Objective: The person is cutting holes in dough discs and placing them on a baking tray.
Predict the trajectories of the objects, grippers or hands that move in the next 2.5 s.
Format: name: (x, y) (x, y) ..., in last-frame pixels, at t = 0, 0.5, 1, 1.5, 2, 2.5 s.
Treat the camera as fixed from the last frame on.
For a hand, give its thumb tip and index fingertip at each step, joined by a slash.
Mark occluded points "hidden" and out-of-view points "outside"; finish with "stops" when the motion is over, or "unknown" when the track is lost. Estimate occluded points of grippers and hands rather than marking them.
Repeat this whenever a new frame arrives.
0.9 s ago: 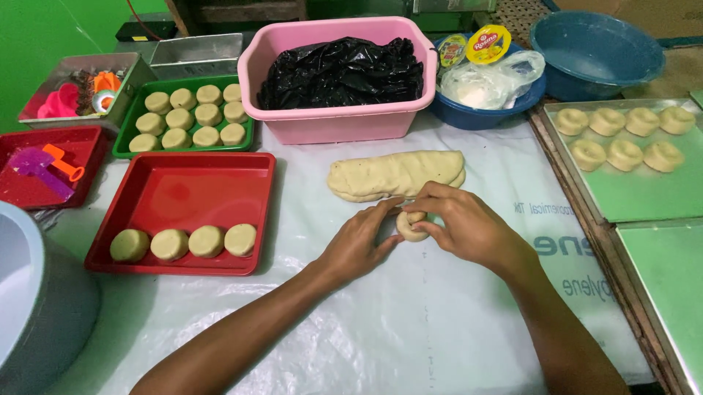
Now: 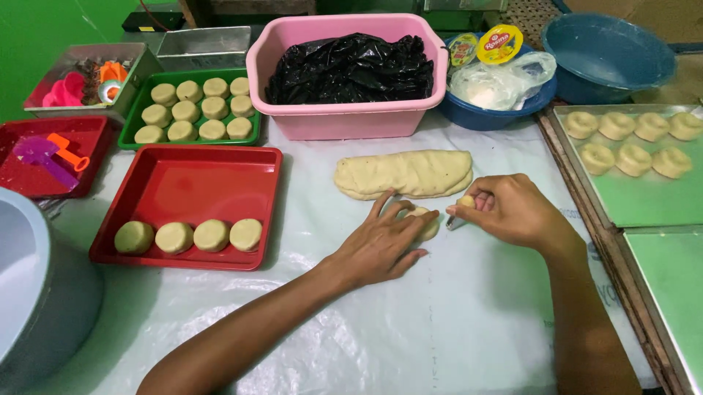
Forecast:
left hand: (423, 251)/(433, 216) (422, 251)/(436, 209) (419, 253)/(434, 210) (423, 255)/(431, 218) (401, 223)/(403, 208) (408, 221)/(408, 212)
right hand: (461, 215)/(473, 211) (463, 220)/(470, 221) (462, 219)/(463, 213) (456, 204)/(451, 194) (435, 220)/(430, 213) (421, 222)/(415, 201)

